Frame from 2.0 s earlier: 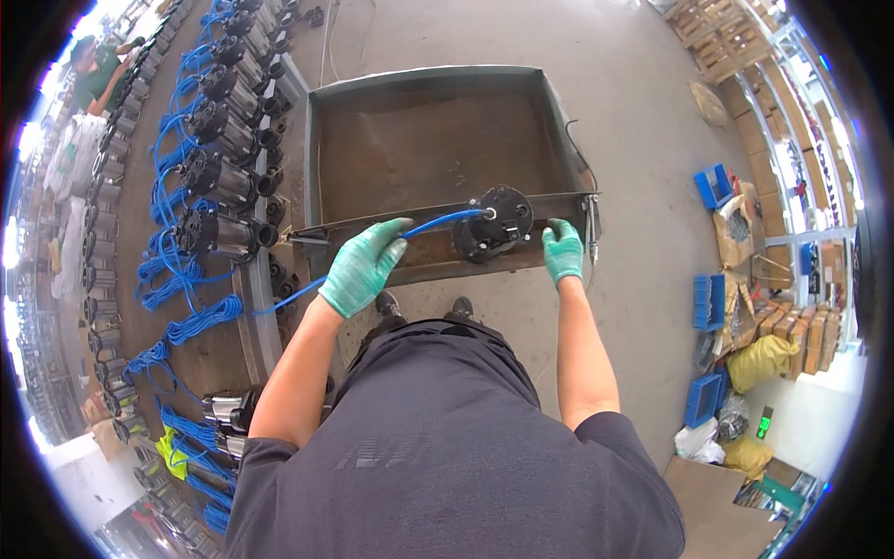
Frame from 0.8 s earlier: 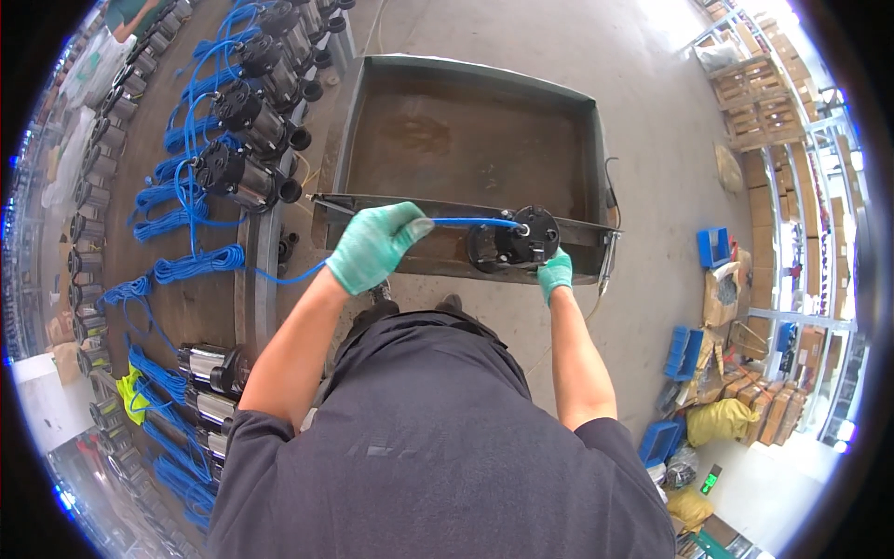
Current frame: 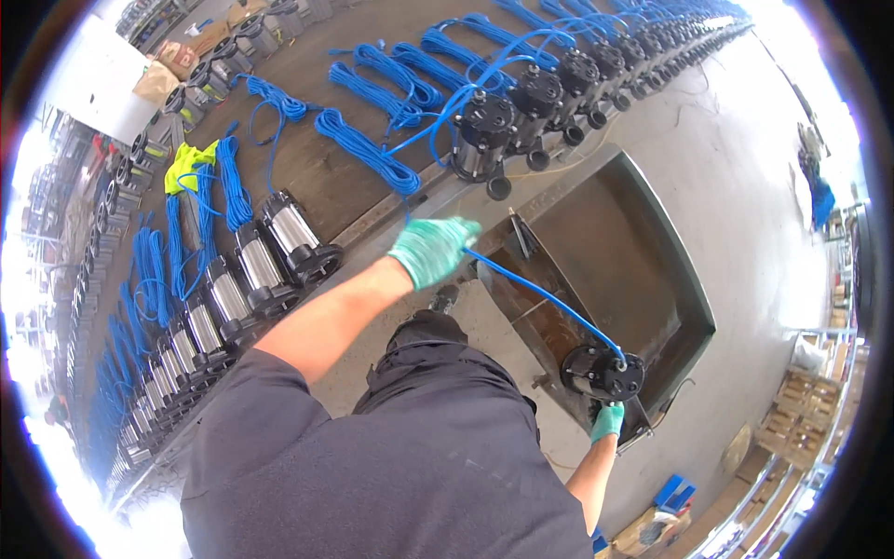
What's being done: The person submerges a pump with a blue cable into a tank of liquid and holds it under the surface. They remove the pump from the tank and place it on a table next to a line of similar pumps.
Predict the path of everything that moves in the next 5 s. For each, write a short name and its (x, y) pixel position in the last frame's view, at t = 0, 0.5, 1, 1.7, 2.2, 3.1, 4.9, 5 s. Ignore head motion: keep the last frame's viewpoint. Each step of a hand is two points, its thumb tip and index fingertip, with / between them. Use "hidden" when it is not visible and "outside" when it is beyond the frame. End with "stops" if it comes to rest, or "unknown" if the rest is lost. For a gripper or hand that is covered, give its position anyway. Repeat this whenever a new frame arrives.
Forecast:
steel and black pump with blue cable: (603, 375) (563, 331) (422, 240) (334, 199) stops
steel and black pump with blue cable: (482, 140) (482, 140) (482, 140) (482, 140) (499, 132) (555, 339) (544, 315) (543, 314)
left hand: (465, 240)/(473, 230) (401, 194)/(411, 183) (279, 98)/(284, 92) (398, 164)/(392, 168) (490, 82)/(498, 103) (554, 275)/(551, 280) (523, 311)/(519, 274) (523, 311)/(519, 274)
right hand: (610, 386)/(613, 374) (598, 377)/(600, 351) (464, 269)/(466, 257) (421, 253)/(421, 250) (550, 351)/(544, 345) (585, 395)/(590, 372) (589, 384)/(589, 378) (588, 381)/(588, 376)

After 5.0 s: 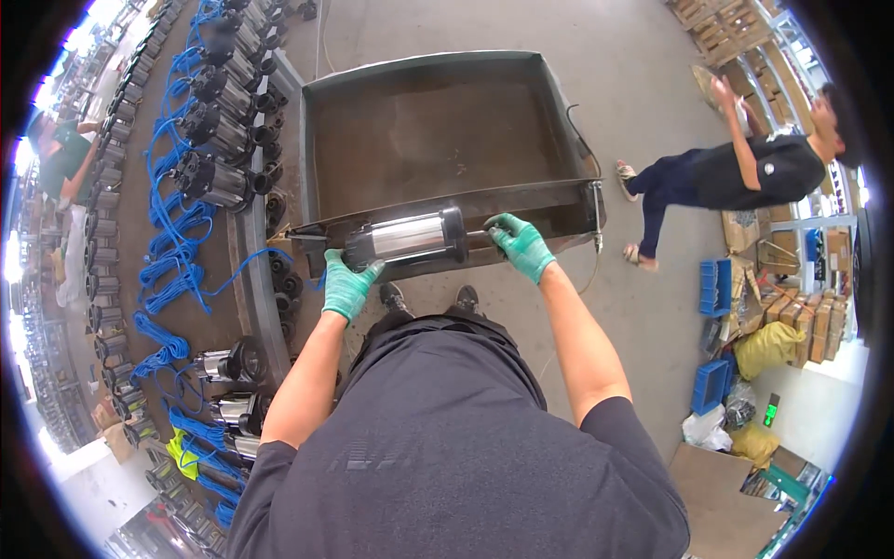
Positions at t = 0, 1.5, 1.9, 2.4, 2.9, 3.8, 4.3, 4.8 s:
right hand: (491, 231)/(486, 227) (498, 214)/(496, 223) (506, 227)/(498, 217) (493, 213)/(491, 225) (489, 219)/(489, 220) (480, 213)/(479, 230) (533, 205)/(538, 205) (573, 182)/(593, 178)

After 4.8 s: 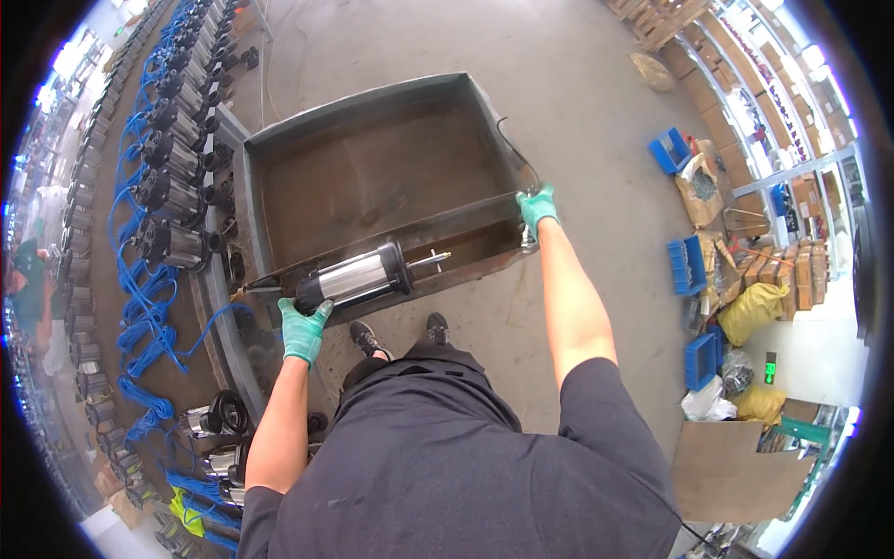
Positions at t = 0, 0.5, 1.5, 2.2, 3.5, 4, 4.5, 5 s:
metal air nozzle with hose: (529, 224) (479, 279) (470, 281) (540, 224) stops
metal tube fitting with cross handle: (263, 289) (263, 289) (263, 289) (263, 289) (276, 305) (290, 305) stops
left hand: (330, 303)/(300, 296) (333, 302)/(301, 296) (334, 303)/(301, 298) (333, 305)/(301, 299) (279, 300)/(274, 303) (280, 311)/(275, 309) (289, 305)/(292, 299) (294, 313)/(289, 286)
right hand: (518, 195)/(538, 186) (465, 237)/(457, 244) (457, 241)/(453, 248) (531, 194)/(538, 194) (393, 228)/(395, 224) stops

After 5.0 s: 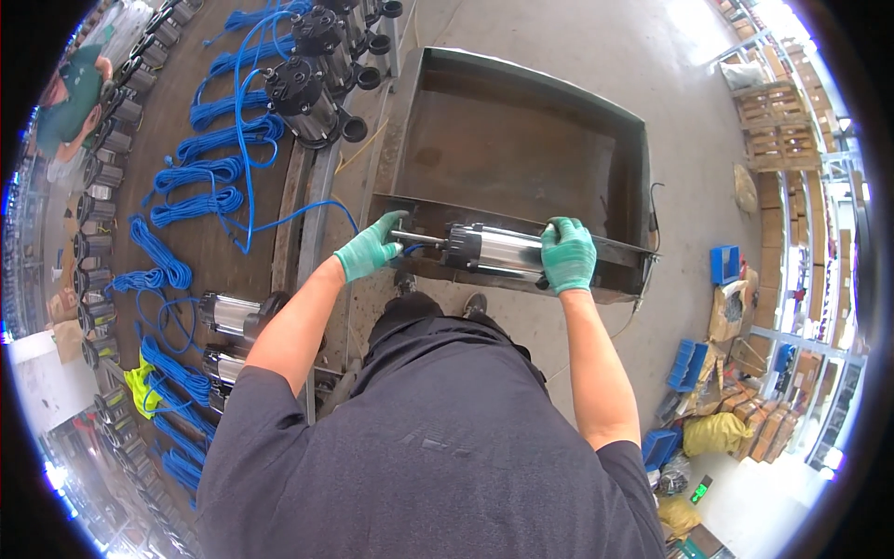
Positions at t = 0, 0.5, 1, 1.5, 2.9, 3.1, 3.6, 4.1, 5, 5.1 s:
metal tube fitting with cross handle: (415, 238) (416, 239) (413, 239) (408, 237) (398, 232) stops
left hand: (406, 248)/(411, 217) (411, 248)/(412, 238) (407, 239)/(411, 230) (398, 232)/(404, 225) (393, 216)/(387, 232) (397, 228)/(393, 220) (396, 240)/(380, 228) (400, 246)/(398, 233) (393, 243)/(382, 226) (397, 239)/(385, 219)
right hand: (552, 226)/(554, 222) (552, 227)/(553, 223) (551, 226)/(552, 222) (538, 227)/(542, 229) (536, 223)/(539, 223) (535, 224)/(539, 223) (543, 225)/(548, 226) (541, 227)/(546, 226) (612, 435)/(616, 433) (610, 436)/(614, 434)

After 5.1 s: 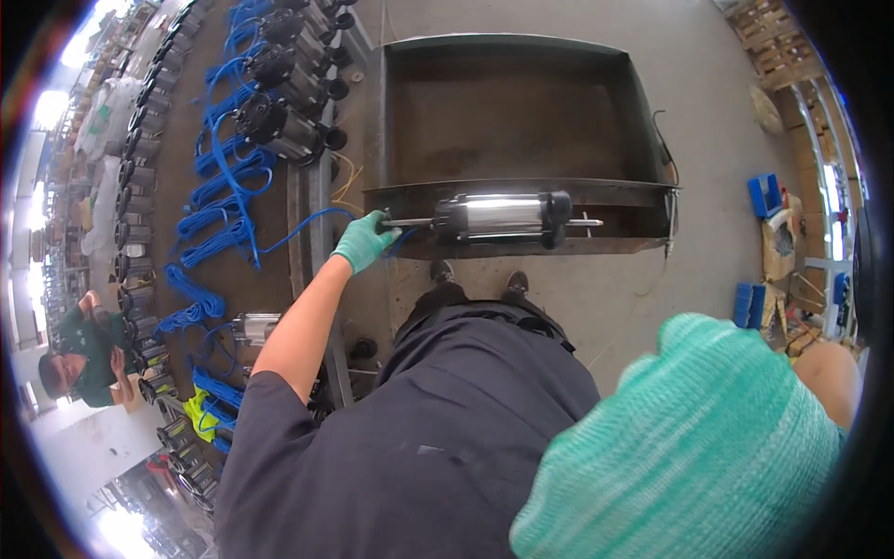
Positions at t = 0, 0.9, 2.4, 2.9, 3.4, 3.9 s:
metal air nozzle with hose: (672, 218) (672, 218) (373, 270) (383, 276) (380, 281) (392, 253)
left hand: (399, 232)/(386, 216) (389, 244)/(370, 210) (352, 217)/(362, 230) (374, 210)/(382, 225) (378, 211)/(384, 227) (357, 194)/(372, 205)
right hand: (594, 407)/(602, 404) (621, 411)/(626, 409) (537, 189)/(536, 181) (540, 189)/(539, 186) (535, 189)/(535, 185) (527, 212)/(527, 197)

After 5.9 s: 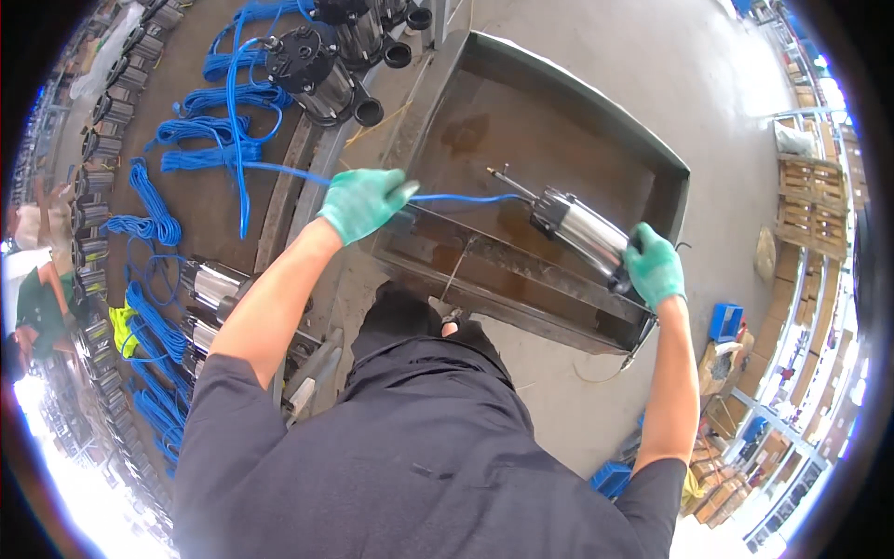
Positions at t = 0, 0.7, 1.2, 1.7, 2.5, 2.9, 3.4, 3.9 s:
steel and black pump with blue cable: (588, 236) (525, 193) stops
metal tube fitting with cross handle: (513, 183) (464, 163) stops
left hand: (413, 187)/(389, 190) (441, 177)/(426, 187) (432, 179)/(419, 183) (422, 172)/(406, 178) stops
right hand: (633, 246)/(637, 241) (562, 203)/(571, 189) (622, 258)/(625, 249) (630, 260)/(631, 266) stops

